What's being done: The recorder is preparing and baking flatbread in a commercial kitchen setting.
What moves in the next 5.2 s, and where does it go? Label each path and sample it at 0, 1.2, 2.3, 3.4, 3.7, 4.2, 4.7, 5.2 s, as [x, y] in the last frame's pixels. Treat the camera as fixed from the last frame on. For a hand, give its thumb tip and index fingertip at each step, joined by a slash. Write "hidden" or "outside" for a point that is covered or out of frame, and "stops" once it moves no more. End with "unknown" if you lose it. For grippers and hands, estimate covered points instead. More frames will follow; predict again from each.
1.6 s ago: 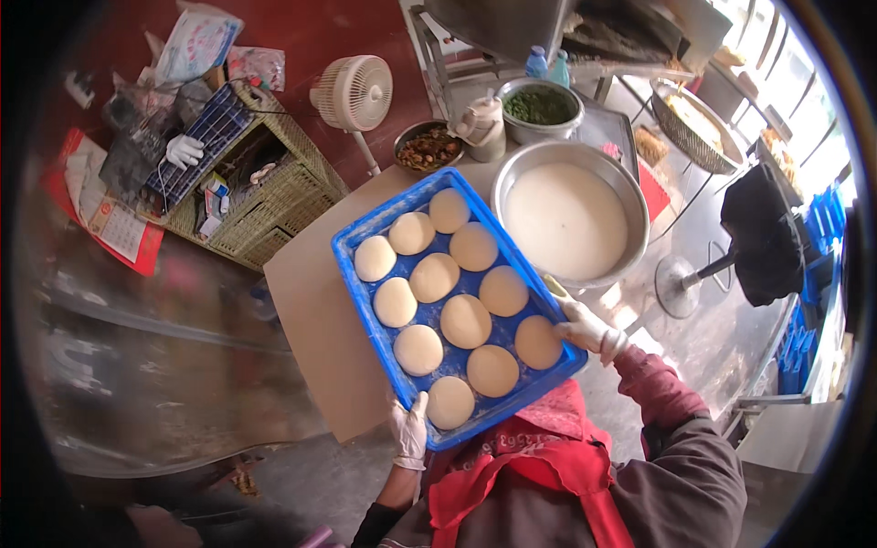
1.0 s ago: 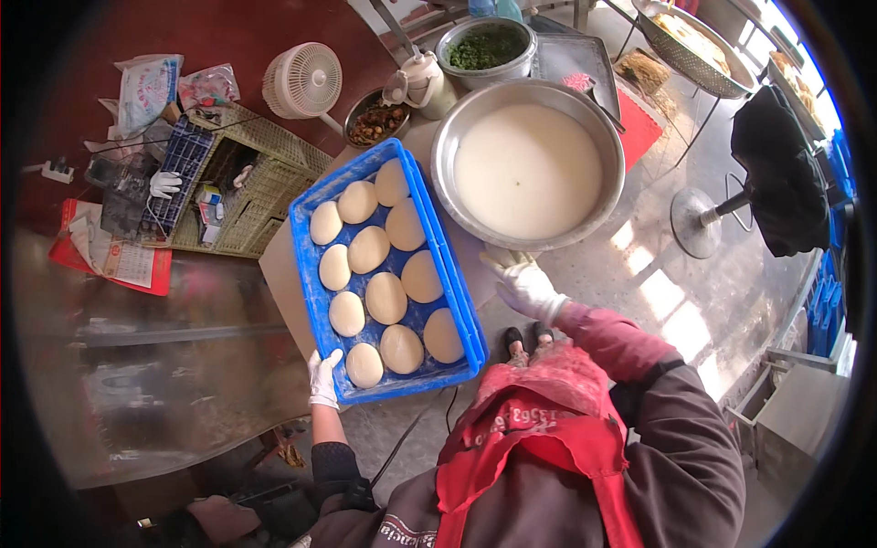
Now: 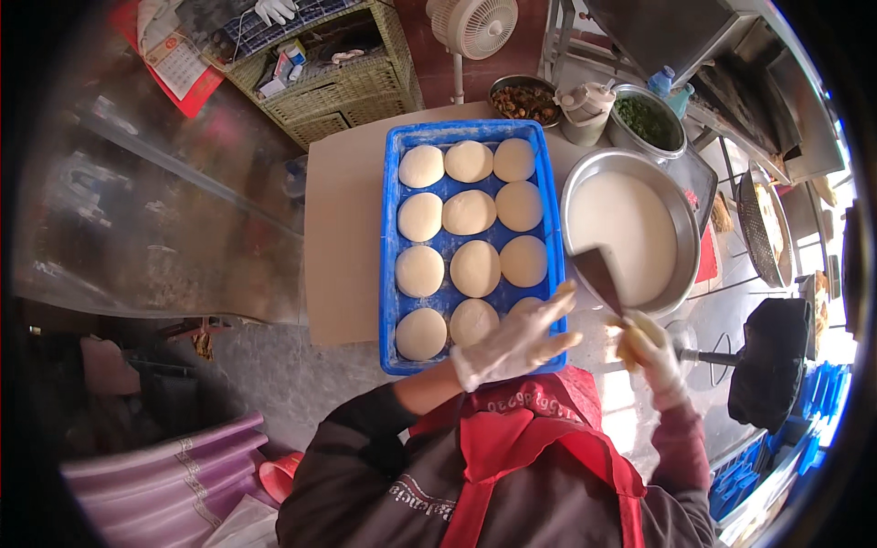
metal scraper with wooden handle: [603, 282] [454, 193] [427, 163] [484, 161] [486, 192] [460, 254] [457, 233] [466, 203]
round dough piece: [469, 212] [469, 212] [469, 212] [469, 212] [469, 212] [469, 212] [466, 203] [616, 185]
left hand: [568, 338]/[564, 307] [446, 208]/[449, 203] [427, 155]/[410, 169] [484, 155]/[473, 160] [486, 182]/[465, 189] [463, 279]/[452, 266] [463, 255]/[456, 234] [468, 229]/[463, 217]
right hand: [632, 335]/[617, 329] [596, 237]/[588, 212] [538, 260]/[553, 208] [532, 267]/[552, 213] [531, 263]/[549, 209] [534, 262]/[550, 207] [549, 252]/[559, 197] [622, 193]/[612, 175]

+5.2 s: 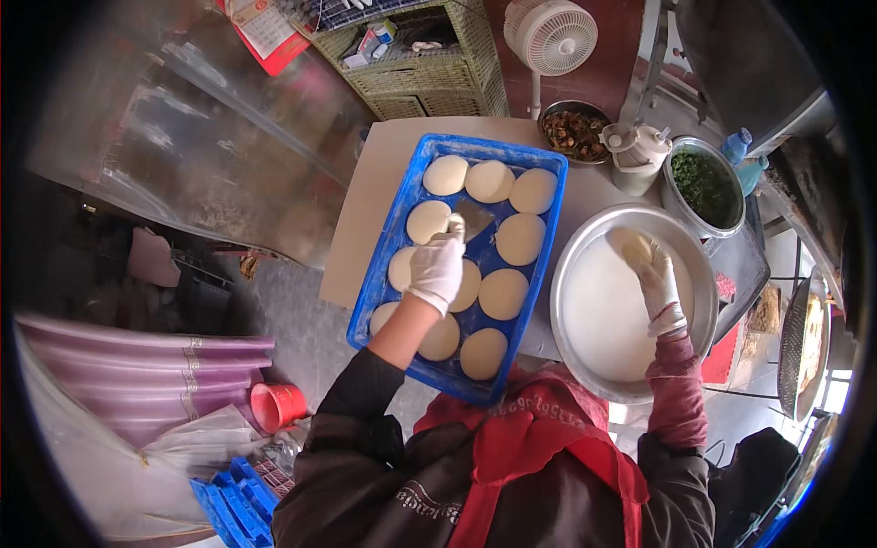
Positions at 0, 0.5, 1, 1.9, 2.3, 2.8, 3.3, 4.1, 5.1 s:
metal scraper with wooden handle: [467, 222] [482, 209] [436, 250] [507, 216] [442, 188] [521, 227] [510, 218] [501, 201] [482, 222]
round dough piece: [489, 181] [500, 177] [619, 268] hidden hidden hidden hidden hidden hidden
round dough piece: [428, 222] [428, 222] [428, 222] [560, 217] [633, 287] hidden hidden hidden hidden
round dough piece: [445, 174] [445, 174] [445, 174] [445, 174] [451, 167] [602, 274] [638, 255] stops
round dough piece: [533, 190] [533, 190] [533, 190] [533, 190] [533, 190] [533, 190] [533, 190] [524, 166] [558, 294]
left hand: [461, 246]/[461, 235] [481, 235]/[485, 210] [437, 270]/[432, 270] [474, 256]/[479, 235] [441, 204]/[439, 194] [484, 260]/[506, 233] [496, 242]/[493, 240] [499, 222]/[490, 201] [474, 244]/[485, 228]
right hand: [630, 258]/[629, 234] [624, 267]/[613, 236] [619, 282]/[629, 248] [567, 237]/[563, 214] [622, 296]/[643, 258] [604, 269]/[600, 260] [610, 308]/[622, 277] [627, 282]/[628, 253] [607, 311]/[622, 275]

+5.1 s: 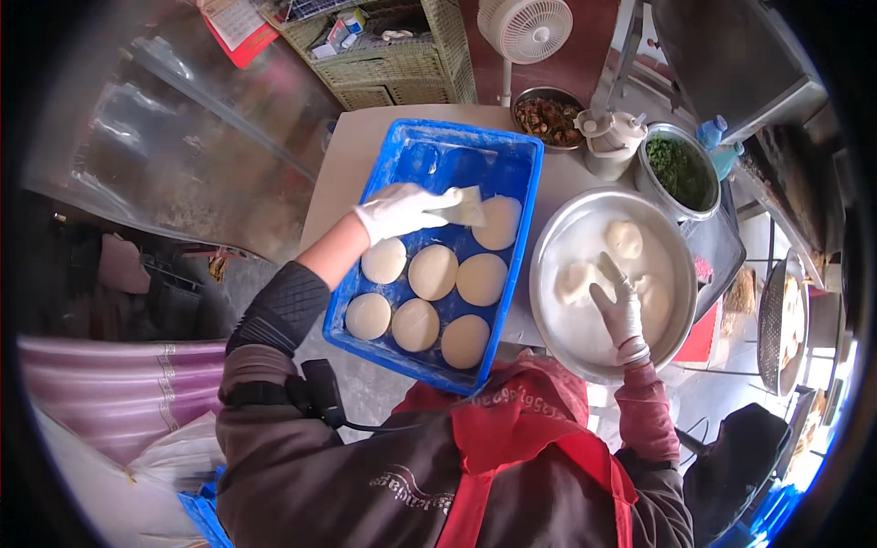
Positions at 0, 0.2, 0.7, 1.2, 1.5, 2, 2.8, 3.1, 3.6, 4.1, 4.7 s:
metal scraper with wooden handle: [459, 207] [461, 229] [484, 234] [417, 276] [412, 310] [445, 268] [379, 261] [469, 256] [446, 278] [456, 265] [494, 239]
round dough piece: [497, 222] [497, 222] [526, 230] [600, 282] hidden hidden hidden hidden hidden hidden hidden
round dough piece: [433, 271] [433, 271] [433, 271] [433, 271] [433, 271] [469, 231] [581, 335] hidden hidden hidden hidden
round dough piece: [384, 260] [384, 260] [384, 260] [384, 260] [384, 260] [384, 260] [387, 238] [508, 249] hidden hidden hidden
round dough piece: [482, 279] [482, 279] [482, 279] [482, 279] [482, 279] [482, 279] [482, 279] [482, 279] [482, 279] [495, 262] [499, 266]
left hand: [451, 229]/[462, 213] [446, 241]/[456, 228] [476, 255]/[490, 227] [404, 296]/[403, 279] [405, 329]/[401, 309] [429, 286]/[430, 251] [379, 277]/[373, 264] [454, 293]/[465, 266] [427, 285]/[441, 277] [415, 291]/[434, 265] [484, 250]/[474, 253]
right hand: [588, 294]/[602, 258] [581, 298]/[589, 266] [590, 234]/[536, 214] [593, 290]/[603, 256] [580, 289]/[594, 245] [563, 261]/[529, 214] [568, 275]/[574, 235] [518, 248]/[504, 227] [612, 301]/[631, 259] [541, 273]/[524, 232] [592, 231]/[571, 214]

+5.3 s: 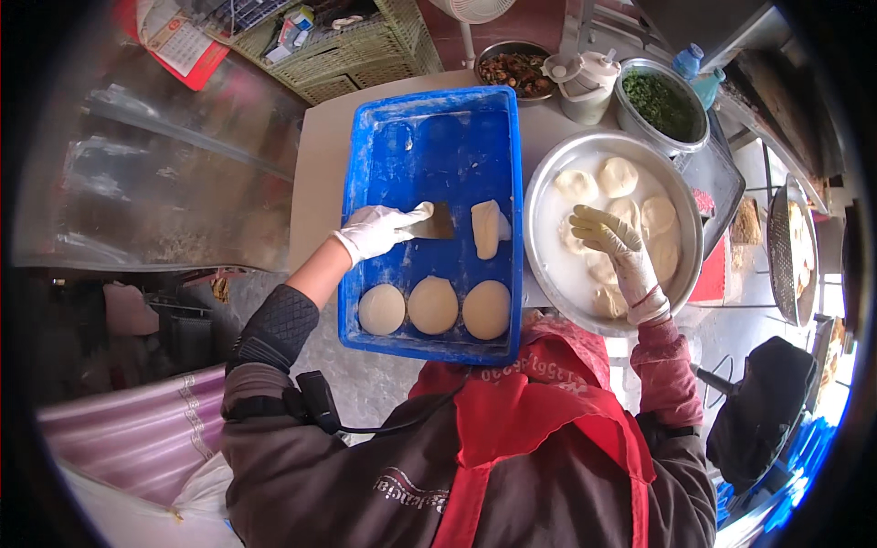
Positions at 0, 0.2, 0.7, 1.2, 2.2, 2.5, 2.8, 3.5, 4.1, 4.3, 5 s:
blue plastic tray: [433, 222] [433, 222] [433, 222] [433, 222] [433, 222] [433, 222] [433, 222] [433, 222] [433, 222] [433, 222] [357, 192]
metal scraper with wooden handle: [428, 221] [466, 223] [480, 211] [411, 223] [436, 250] [453, 299] [403, 295] [373, 246] [524, 206] [352, 181] [273, 148]
round dough piece: [485, 229] [495, 225] [512, 205] [581, 266] [559, 257] [559, 257] hidden hidden hidden hidden hidden
round dough piece: [433, 304] [433, 304] [433, 304] [433, 304] [582, 263] [601, 265] hidden hidden hidden hidden hidden
round dough piece: [486, 310] [486, 310] [486, 310] [486, 310] [486, 310] [486, 310] [428, 280] [612, 211] hidden hidden hidden
round dough piece: [382, 310] [382, 310] [382, 310] [382, 310] [382, 310] [382, 310] [382, 310] [382, 310] [564, 232] [610, 269] hidden
left hand: [409, 239]/[423, 220] [458, 236]/[473, 217] [462, 233]/[475, 196] [389, 221]/[391, 221] [423, 252]/[405, 257] [447, 310]/[430, 313] [410, 296]/[417, 299] [368, 250]/[360, 237] [499, 204]/[512, 197] [355, 199]/[346, 194] [284, 181]/[276, 171]
right hand: [607, 227]/[586, 213] [583, 224]/[564, 209] [580, 213]/[528, 196] [580, 278]/[578, 260] [583, 275]/[575, 253] [598, 280]/[603, 241] [577, 253]/[565, 216] [626, 214]/[637, 173] [571, 240]/[558, 216] [605, 262]/[607, 239] [511, 316]/[513, 301]

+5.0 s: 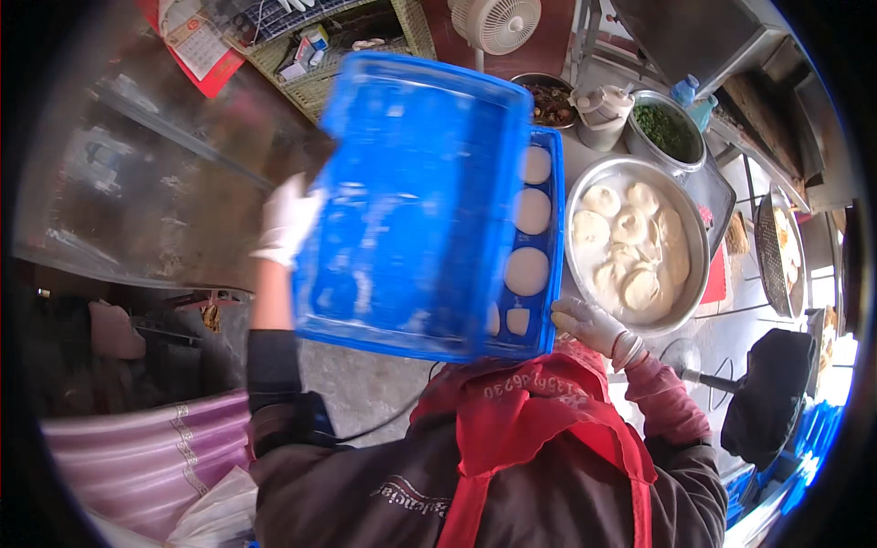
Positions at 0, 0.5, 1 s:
blue plastic tray: [408, 208] [352, 260] [388, 256]
blue plastic tray: [532, 247] [478, 238] [504, 238]
metal scraper with wooden handle: [312, 158] [441, 264] [568, 372]
left hand: [324, 194]/[312, 184] [291, 259]/[279, 258] [511, 383]/[549, 367]
right hand: [558, 328]/[554, 316] [546, 331]/[563, 318] [593, 352]/[590, 335]

